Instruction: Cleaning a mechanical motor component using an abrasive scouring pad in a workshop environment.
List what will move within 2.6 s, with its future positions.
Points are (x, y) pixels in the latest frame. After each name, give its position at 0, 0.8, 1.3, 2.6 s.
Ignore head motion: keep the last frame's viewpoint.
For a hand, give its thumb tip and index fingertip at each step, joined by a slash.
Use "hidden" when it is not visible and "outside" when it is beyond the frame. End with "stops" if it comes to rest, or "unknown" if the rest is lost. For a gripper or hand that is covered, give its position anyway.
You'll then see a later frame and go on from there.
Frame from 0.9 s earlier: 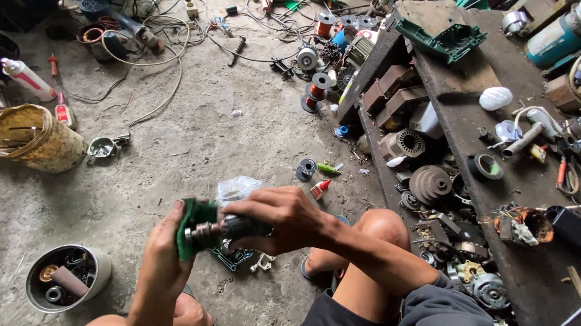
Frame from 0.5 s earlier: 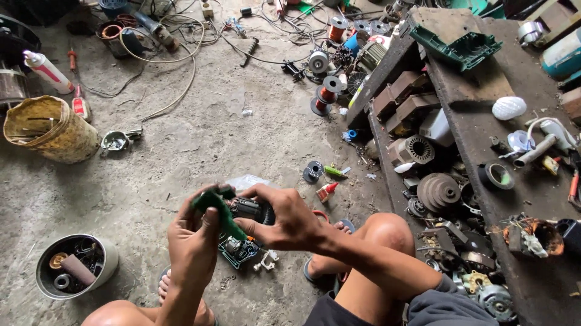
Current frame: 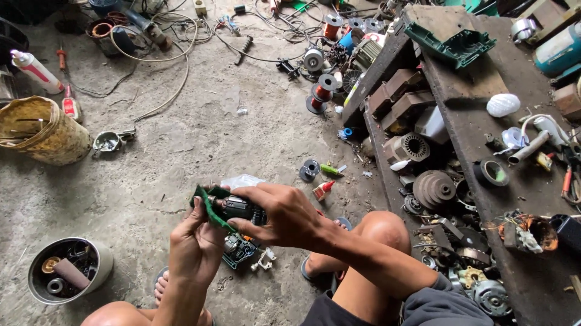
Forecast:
green scouring pad: (212, 206) (216, 213) (216, 213) (169, 207)
metal motor armature: (236, 207) (242, 212) (243, 212) (291, 152)
left hand: (195, 202)/(210, 190) (212, 212)/(202, 187) (210, 211)/(205, 188) (132, 195)/(150, 180)
right hand: (236, 220)/(234, 189) (249, 225)/(234, 191) (249, 225)/(235, 191) (292, 164)/(286, 132)

